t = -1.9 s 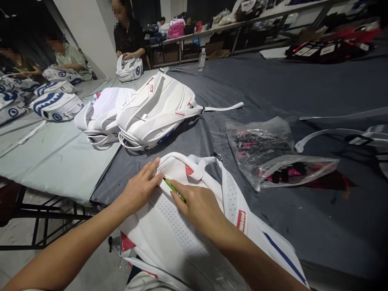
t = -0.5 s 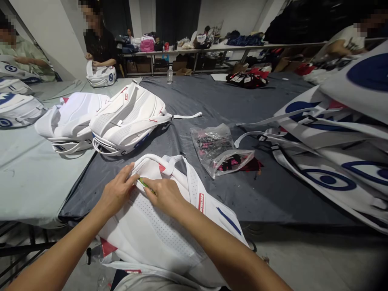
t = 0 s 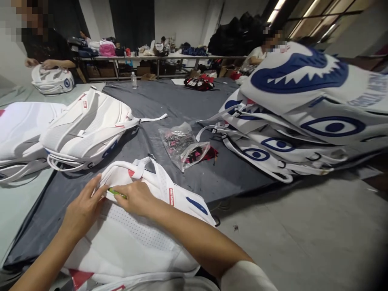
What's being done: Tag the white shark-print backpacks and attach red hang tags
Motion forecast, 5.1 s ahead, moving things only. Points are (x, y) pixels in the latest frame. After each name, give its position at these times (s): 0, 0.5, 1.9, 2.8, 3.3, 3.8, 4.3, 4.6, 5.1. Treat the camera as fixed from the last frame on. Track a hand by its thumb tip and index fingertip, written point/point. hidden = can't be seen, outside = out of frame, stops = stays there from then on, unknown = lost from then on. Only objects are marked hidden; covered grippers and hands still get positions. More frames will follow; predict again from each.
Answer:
white shark-print backpack: (136, 226) (143, 220) (120, 237) (136, 237) (126, 242) (144, 208) (187, 248) hidden (288, 45)
green marker pen: (118, 193) (204, 160) (160, 270) (127, 198) (95, 196) (175, 192) (270, 247) (291, 167) (309, 101)
left hand: (100, 196)/(109, 187) (101, 196)/(107, 188) (141, 217)/(141, 221) (105, 206)/(91, 194) (102, 213)/(92, 202) unknown
right hand: (118, 195)/(115, 193) (196, 163)/(196, 163) (155, 230)/(146, 226) (137, 198)/(135, 202) (111, 197)/(111, 195) (175, 198)/(173, 180) (257, 249)/(256, 245) unknown

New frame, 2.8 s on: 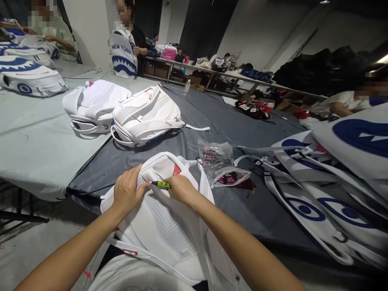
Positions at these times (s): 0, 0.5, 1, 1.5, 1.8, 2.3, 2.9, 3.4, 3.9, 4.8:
white shark-print backpack: (167, 218) (154, 217) (176, 197) (212, 235) hidden outside stops
white shark-print backpack: (147, 117) (147, 117) (147, 117) (147, 117) (147, 117) (147, 117) (147, 117) (147, 117) (153, 113) (153, 207)
green marker pen: (162, 184) (142, 171) (210, 201) outside (366, 240) outside (329, 193) (206, 174) (198, 174) (219, 193)
clear plastic bag of tags: (219, 163) (219, 163) (219, 163) (219, 163) (219, 163) (221, 165) (220, 163) (199, 147) (188, 138) (188, 138)
stack of red hang tags: (246, 184) (246, 184) (246, 184) (246, 184) (246, 184) (246, 184) (246, 184) (219, 162) (207, 154) (207, 154)
right hand: (171, 188)/(167, 191) (154, 177)/(152, 175) (208, 205)/(210, 189) outside/(293, 290) unknown

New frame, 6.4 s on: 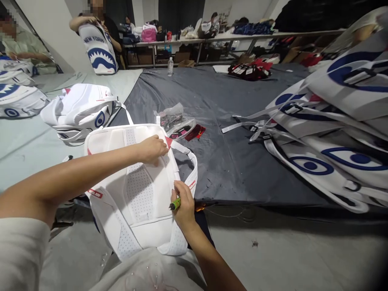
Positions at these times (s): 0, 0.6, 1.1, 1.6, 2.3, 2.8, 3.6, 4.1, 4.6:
white shark-print backpack: (136, 188) (125, 203) (134, 195) (144, 201) (92, 172) (125, 182) (141, 197) (135, 190) (131, 190)
green marker pen: (175, 205) (184, 197) (181, 189) (180, 184) hidden hidden (209, 182) (205, 190) (201, 184)
left hand: (155, 164)/(158, 157) (175, 184)/(170, 181) (155, 163)/(151, 137) (162, 165)/(168, 158) (153, 176)/(150, 166) (143, 162)/(143, 150) (171, 185)/(167, 186) (171, 184)/(171, 188) (170, 184)/(172, 187)
right hand: (174, 193)/(172, 183) (186, 183)/(176, 179) (181, 175)/(173, 173) (180, 171)/(175, 171) unknown

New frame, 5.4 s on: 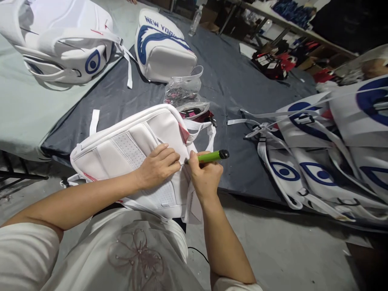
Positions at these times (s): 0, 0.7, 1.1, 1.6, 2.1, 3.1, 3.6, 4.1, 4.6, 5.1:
white shark-print backpack: (136, 162) (137, 164) (138, 164) (137, 165) (150, 175) (148, 176) stops
green marker pen: (208, 157) (207, 158) (210, 158) (207, 162) (193, 173) (173, 139) (171, 142) (177, 154) (171, 156) (167, 154)
left hand: (176, 163)/(176, 166) (176, 162)/(175, 165) (177, 162)/(175, 164) (177, 163)/(176, 163) (175, 138)/(197, 113) (160, 138)/(177, 116) (159, 142)/(173, 113) (159, 141)/(170, 115) (158, 139)/(169, 116) (158, 136)/(168, 114)
right hand: (193, 152)/(192, 160) (192, 151)/(191, 160) (193, 152)/(192, 159) (195, 154)/(194, 161) (183, 164)/(188, 150) (165, 148)/(174, 127) (166, 146)/(172, 128) (172, 154)/(170, 149) (168, 158)/(157, 153) (170, 158)/(155, 153)

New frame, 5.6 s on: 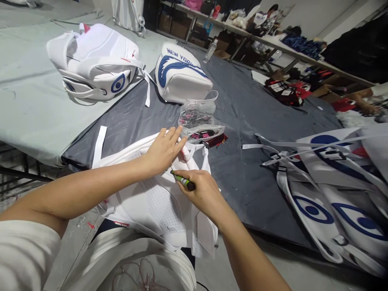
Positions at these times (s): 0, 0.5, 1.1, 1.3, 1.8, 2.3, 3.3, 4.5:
white shark-print backpack: (158, 196) (157, 195) (158, 194) (156, 195) (158, 196) (155, 204) (154, 198) (161, 195)
green marker pen: (183, 180) (183, 179) (184, 182) (182, 183) (182, 180) (158, 182) (172, 131) (171, 133)
left hand: (174, 156)/(186, 137) (175, 154)/(186, 137) (175, 154)/(186, 137) (175, 155)/(186, 137) (170, 157)/(186, 137) (143, 161)/(170, 125) (147, 149)/(164, 127) (147, 145)/(143, 130)
right hand: (180, 180)/(172, 173) (180, 181)/(173, 174) (178, 180)/(173, 173) (179, 180)/(173, 175) (179, 182)/(173, 175) (155, 185)/(150, 174) (157, 154)/(167, 128) (155, 151)/(164, 130)

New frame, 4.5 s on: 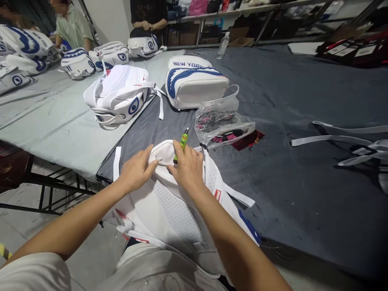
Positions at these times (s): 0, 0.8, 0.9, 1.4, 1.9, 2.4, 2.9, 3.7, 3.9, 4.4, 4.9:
white shark-print backpack: (179, 212) (175, 208) (176, 209) (177, 210) (177, 205) (178, 206) (182, 213) (168, 205) (166, 205) (165, 207) (166, 208)
green marker pen: (182, 144) (172, 139) (173, 139) (177, 139) (180, 143) (180, 143) (181, 144) (186, 180) (181, 180) stops
left hand: (158, 160)/(155, 145) (158, 160)/(160, 145) (161, 162)/(161, 144) (163, 162)/(158, 140) (163, 161)/(161, 145) (165, 164)/(167, 133) (164, 161)/(169, 134) (164, 165)/(167, 138) stops
right hand: (169, 164)/(174, 142) (165, 159)/(164, 141) (165, 159)/(165, 141) (169, 161)/(170, 140) (177, 166)/(171, 141) (179, 166)/(172, 142) (180, 164)/(174, 142) (176, 181)/(173, 174) (175, 181)/(171, 173) (173, 181)/(167, 174) (173, 182)/(166, 174)

